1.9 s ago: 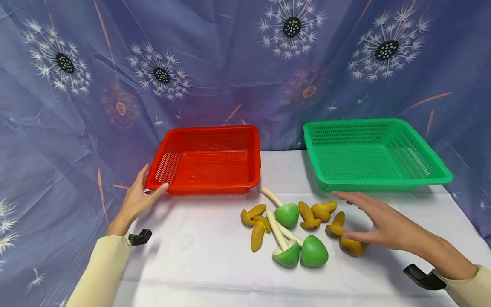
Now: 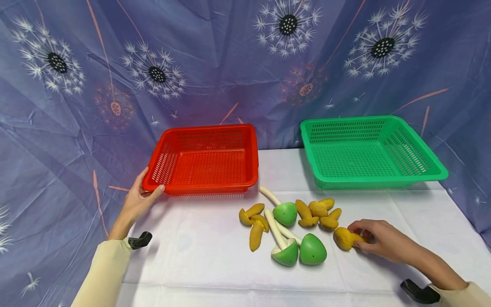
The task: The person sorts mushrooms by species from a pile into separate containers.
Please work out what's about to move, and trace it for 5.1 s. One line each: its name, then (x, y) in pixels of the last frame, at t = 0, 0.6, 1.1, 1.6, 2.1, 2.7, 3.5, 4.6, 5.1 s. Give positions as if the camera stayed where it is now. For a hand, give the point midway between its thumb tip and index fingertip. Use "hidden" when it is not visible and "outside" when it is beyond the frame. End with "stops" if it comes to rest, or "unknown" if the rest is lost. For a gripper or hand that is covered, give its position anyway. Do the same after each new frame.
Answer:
yellow toy mushroom: (349, 239) (355, 203) (322, 148) (272, 129) (235, 129) (217, 136) (238, 161) stops
right hand: (356, 240) (366, 208) (331, 153) (279, 131) (241, 131) (223, 137) (219, 135) (268, 173) (310, 203)

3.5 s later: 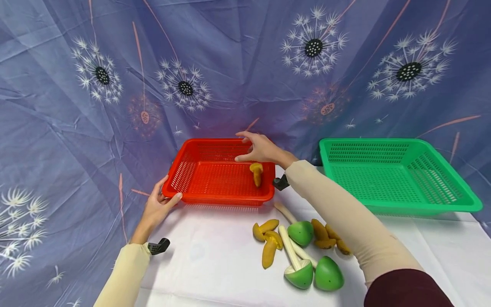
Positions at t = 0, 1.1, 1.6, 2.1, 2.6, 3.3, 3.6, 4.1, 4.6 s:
yellow toy mushroom: (343, 246) (343, 246) (343, 246) (343, 246) (352, 242) (354, 241) (353, 237) (344, 214) (316, 185)
right hand: (239, 147) (287, 187) (328, 222) (350, 241) (354, 247) (355, 245) (356, 240) (343, 214) (313, 185)

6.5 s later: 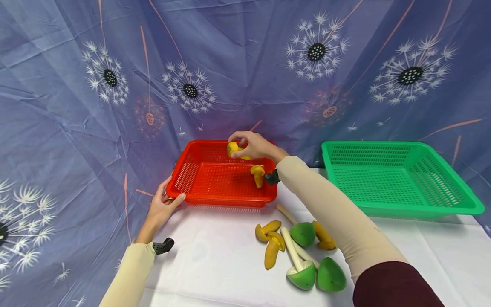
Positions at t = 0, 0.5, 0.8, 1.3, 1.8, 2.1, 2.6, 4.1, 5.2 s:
yellow toy mushroom: (237, 151) (234, 160) (244, 180) stops
yellow toy mushroom: (341, 229) (341, 229) (341, 229) (341, 229) (341, 229) (341, 229) (341, 229) (344, 232) (330, 195)
right hand: (234, 149) (233, 149) (235, 146) (244, 149) (269, 166) (293, 186) (331, 219) (346, 235) (331, 200)

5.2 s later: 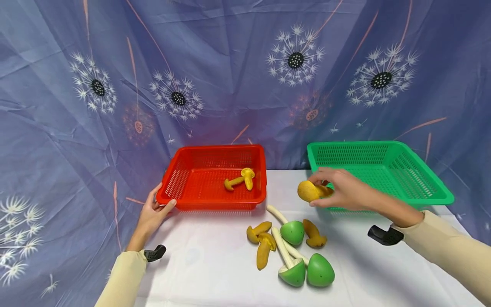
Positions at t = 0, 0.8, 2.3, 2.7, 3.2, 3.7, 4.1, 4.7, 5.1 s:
yellow toy mushroom: (313, 191) (254, 151) (224, 168) stops
yellow toy mushroom: (258, 231) (258, 231) (258, 231) (258, 231) (258, 231) (253, 231) (253, 230) (245, 223) (235, 195)
right hand: (314, 196) (253, 152) (224, 160) (234, 196) (245, 234) (252, 237) (252, 237) (242, 230) (234, 200)

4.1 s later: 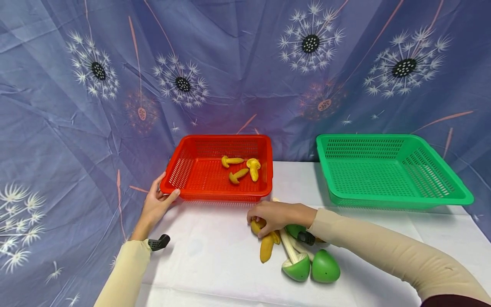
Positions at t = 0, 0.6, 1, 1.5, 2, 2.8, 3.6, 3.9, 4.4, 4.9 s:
yellow toy mushroom: (259, 225) (250, 219) (242, 190) (229, 159) (219, 150) (214, 152) (215, 161) stops
right hand: (258, 232) (248, 226) (240, 195) (229, 161) (218, 151) (214, 153) (214, 153) (222, 163) (238, 198) (261, 234)

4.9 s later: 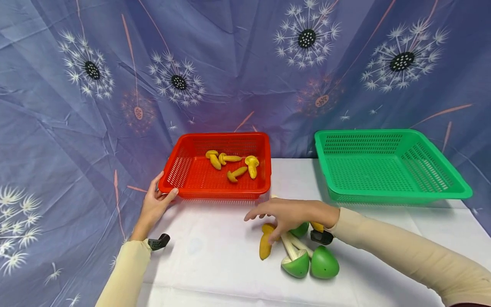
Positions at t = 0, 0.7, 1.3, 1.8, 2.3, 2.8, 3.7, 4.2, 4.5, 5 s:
yellow toy mushroom: (265, 242) (268, 240) (268, 241) (263, 237) (249, 212) (232, 172) (222, 151) (212, 147) stops
right hand: (260, 232) (273, 236) (272, 239) (269, 234) (257, 210) (242, 169) (231, 149) (219, 146) stops

